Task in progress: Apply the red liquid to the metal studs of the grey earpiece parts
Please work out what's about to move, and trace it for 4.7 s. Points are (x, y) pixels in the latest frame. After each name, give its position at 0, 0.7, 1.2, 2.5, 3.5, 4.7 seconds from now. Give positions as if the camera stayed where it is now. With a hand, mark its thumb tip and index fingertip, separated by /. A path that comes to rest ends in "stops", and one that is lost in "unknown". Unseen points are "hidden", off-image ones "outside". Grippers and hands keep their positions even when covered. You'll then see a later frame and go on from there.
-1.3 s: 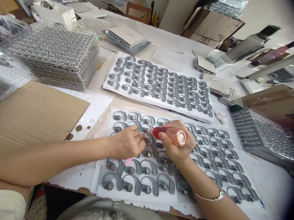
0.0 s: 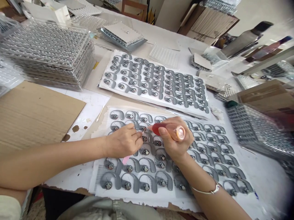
red liquid squeeze bottle: (168, 131) (175, 133) (172, 132) (170, 136) (168, 136) (206, 144)
thin pink pointed tool: (134, 147) (133, 147) (133, 147) (130, 137) (126, 124) (133, 160)
left hand: (143, 139)/(137, 141) (142, 138)/(137, 141) (142, 138)/(138, 140) (140, 135)/(140, 136) (138, 125)/(137, 124) (143, 151)/(143, 152)
right hand: (160, 126)/(161, 127) (165, 128)/(168, 129) (162, 127)/(165, 130) (158, 132)/(164, 132) (157, 132)/(161, 134) (208, 137)/(195, 134)

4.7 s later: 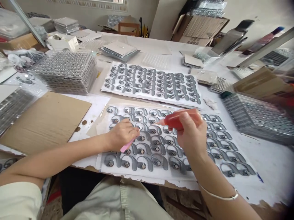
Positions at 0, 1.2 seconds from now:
red liquid squeeze bottle: (181, 119) (156, 126)
right hand: (179, 112)/(175, 115) (148, 124)/(151, 122)

